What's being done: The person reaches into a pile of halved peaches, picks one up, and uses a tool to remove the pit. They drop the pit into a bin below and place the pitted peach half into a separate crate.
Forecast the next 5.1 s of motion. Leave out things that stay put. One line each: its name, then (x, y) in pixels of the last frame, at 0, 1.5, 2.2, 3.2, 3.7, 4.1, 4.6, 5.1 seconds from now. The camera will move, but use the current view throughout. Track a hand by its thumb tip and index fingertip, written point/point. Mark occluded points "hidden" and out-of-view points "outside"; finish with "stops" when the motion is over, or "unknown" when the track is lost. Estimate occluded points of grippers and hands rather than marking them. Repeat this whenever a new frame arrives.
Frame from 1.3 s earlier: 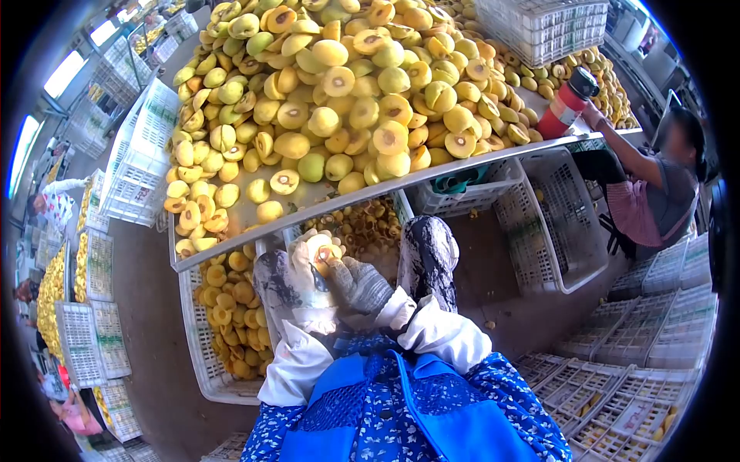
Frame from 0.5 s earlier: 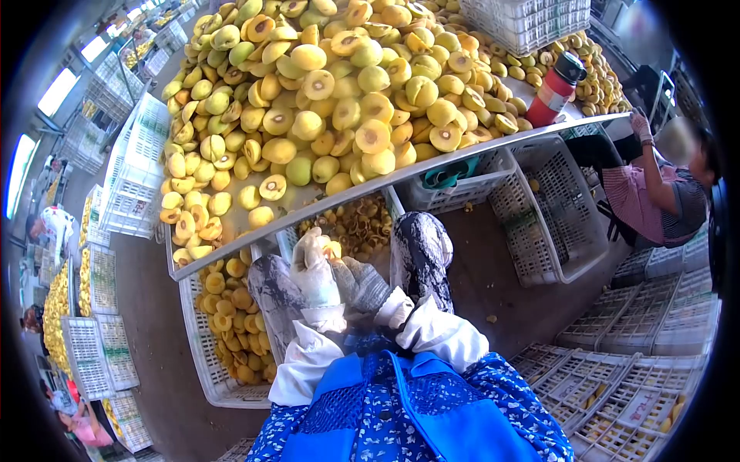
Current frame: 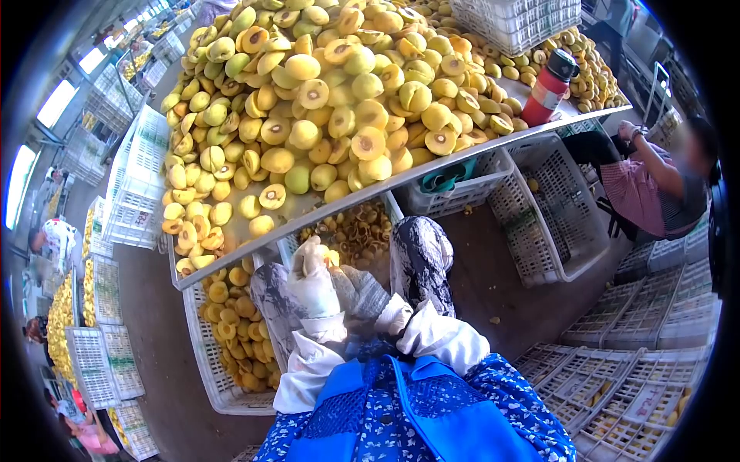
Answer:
yellow peach half: (328, 258) (334, 273) hidden hidden hidden hidden hidden hidden
yellow peach half: (273, 196) (273, 196) (273, 196) (305, 256) (318, 262) (329, 268) (326, 265) hidden
metal pitting tool: (333, 271) (334, 294) (333, 260) (333, 261) (328, 276) (332, 282) (343, 291) (328, 264)
left hand: (313, 245)/(318, 242) (307, 254)/(339, 253) (260, 203)/(240, 181) (294, 251)/(295, 236) (289, 257)/(314, 249) (302, 254)/(332, 255) (302, 249)/(331, 250) (246, 210)/(224, 197)
right hand: (329, 287)/(324, 278) (340, 291)/(328, 301) (342, 256)/(337, 284) (339, 273)/(336, 260) (336, 292)/(324, 276) (336, 285)/(334, 302) (345, 279)/(330, 292) (332, 260)/(332, 290)

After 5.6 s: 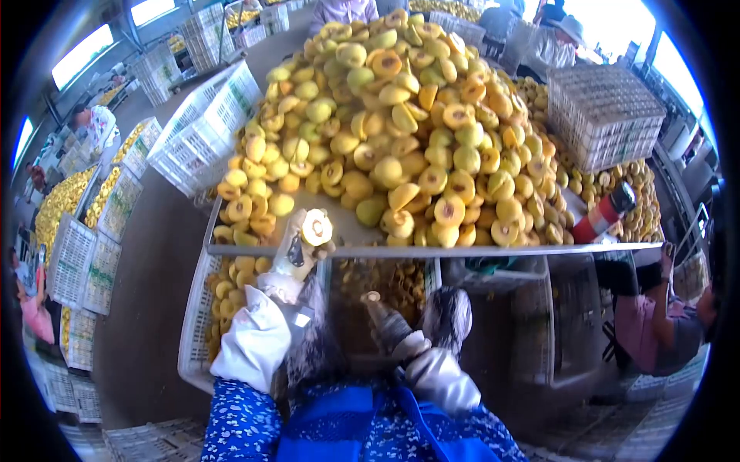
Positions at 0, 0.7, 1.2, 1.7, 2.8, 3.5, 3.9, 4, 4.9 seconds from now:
yellow peach half: (316, 228) (361, 298) (364, 303) (367, 304) hidden hidden hidden hidden hidden
yellow peach half: hidden (353, 230) (353, 230) (353, 230) (353, 230) (346, 226) (351, 285) (356, 290) (370, 298)
metal pitting tool: (372, 303) (363, 306) hidden hidden (377, 321) (389, 305) (368, 297) (362, 293) (366, 310)
left hand: (301, 212)/(323, 217) (356, 286)/(365, 285) (351, 287)/(366, 292) (354, 290)/(370, 295) (281, 262)/(269, 253) (345, 223)/(350, 220) (347, 276)/(350, 268) (355, 279)/(354, 268) (354, 283)/(370, 281)
right hand: (374, 309)/(372, 320) (369, 321)/(368, 306) (372, 322)/(367, 317) (371, 324)/(367, 319) (382, 315)/(366, 334) (388, 309)/(381, 316) (369, 314)/(363, 300) (369, 314)/(362, 297) (373, 306)/(358, 307)

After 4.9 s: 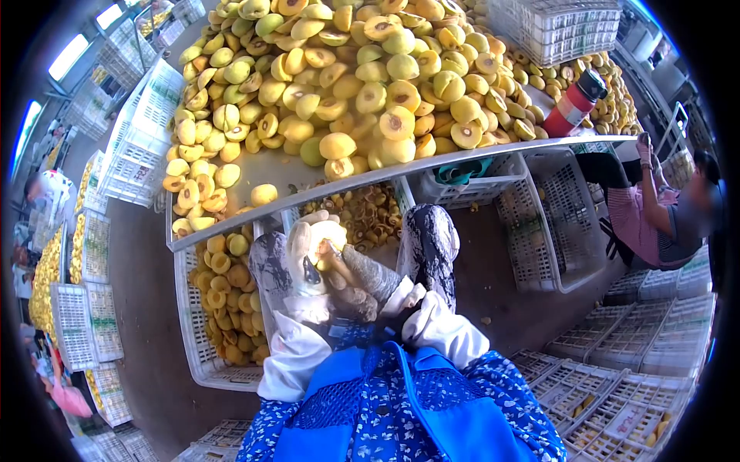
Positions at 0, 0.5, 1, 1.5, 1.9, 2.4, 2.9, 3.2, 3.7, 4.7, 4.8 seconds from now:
yellow peach half: (327, 238) (313, 252) hidden hidden hidden hidden hidden hidden hidden hidden hidden
yellow peach half: (338, 146) (338, 146) (338, 146) (294, 181) (308, 229) (317, 234) (328, 256) (331, 242) (277, 250) hidden hidden
metal pitting tool: (332, 253) (338, 274) (339, 262) (350, 244) (321, 232) (320, 240) (336, 262) (331, 261) (340, 255) (357, 258) (361, 255)
left hand: (304, 227)/(323, 220) (282, 238)/(309, 228) (323, 153)/(309, 114) (274, 157)/(304, 160) (284, 206)/(314, 205) (297, 216)/(319, 215) (335, 232)/(348, 244) (316, 218)/(331, 224) (253, 227)/(265, 229) (277, 191)/(259, 178) (276, 175)/(257, 173)
right hand: (339, 247)/(322, 252) (343, 255)/(329, 254) (347, 257)/(344, 282) (353, 252)/(344, 246) (329, 247)/(323, 231) (328, 255)/(316, 237) (340, 254)/(350, 282) (344, 248)/(325, 263) (346, 249)/(339, 270) (350, 257)/(353, 270) (357, 251)/(359, 268)

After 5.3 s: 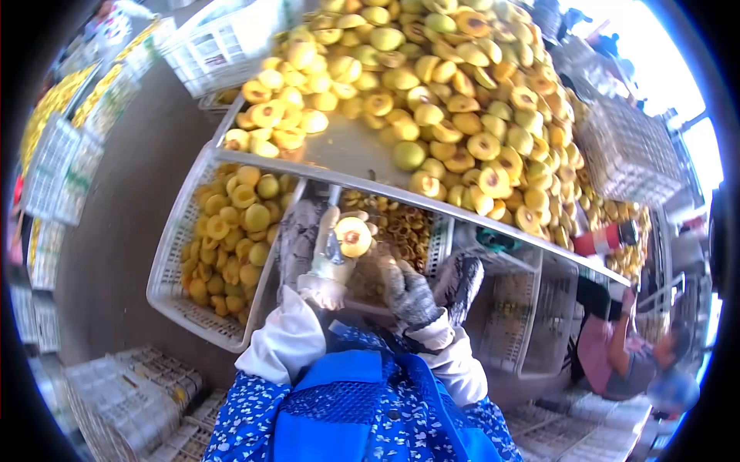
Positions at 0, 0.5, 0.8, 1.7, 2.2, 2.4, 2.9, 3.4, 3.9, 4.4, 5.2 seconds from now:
yellow peach half: (353, 237) (364, 244) (374, 242) (337, 244) hidden hidden hidden hidden hidden hidden hidden
yellow peach half: (267, 113) (267, 113) (267, 113) (267, 113) (267, 113) (267, 113) (267, 113) (302, 126) (341, 142) (414, 213) (430, 234)
metal pitting tool: (384, 256) (371, 258) (381, 261) (423, 285) (367, 271) (369, 269) (372, 258) (393, 239) (396, 244) (429, 237) (413, 248)
left hand: (331, 210)/(361, 216) (355, 222)/(368, 224) (372, 223)/(377, 228) (325, 211)/(339, 223) (246, 260)/(237, 264) (247, 260)/(240, 262) (243, 241)/(235, 243) (269, 112)/(249, 104) (349, 140)/(349, 121) (411, 181)/(431, 197) (440, 236)/(440, 222)
right hand: (388, 278)/(386, 264) (378, 273)/(377, 265) (377, 274)/(373, 268) (437, 280)/(411, 287) (377, 262)/(361, 282) (371, 259)/(363, 278) (376, 254)/(366, 268) (394, 244)/(385, 242) (395, 242)/(386, 241) (428, 254)/(423, 238) (410, 263)/(409, 245)

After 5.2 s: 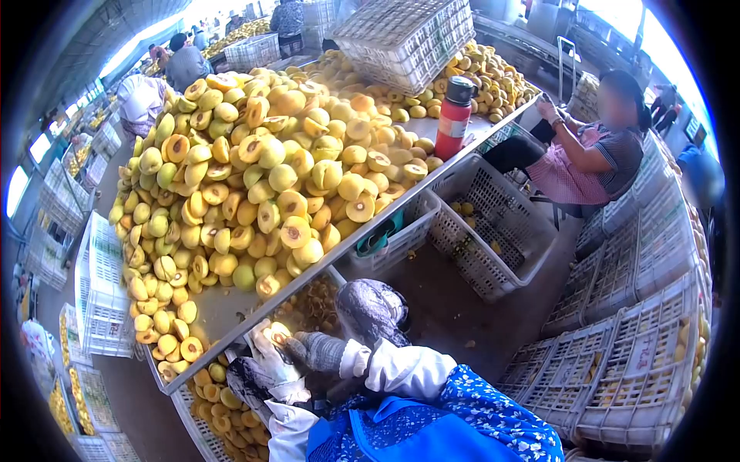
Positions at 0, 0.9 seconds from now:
yellow peach half: (276, 335) (277, 355)
metal pitting tool: (290, 344) (285, 372)
left hand: (275, 336)/(267, 326) (251, 347)/(272, 337)
right hand: (298, 355)/(287, 344) (292, 366)/(289, 379)

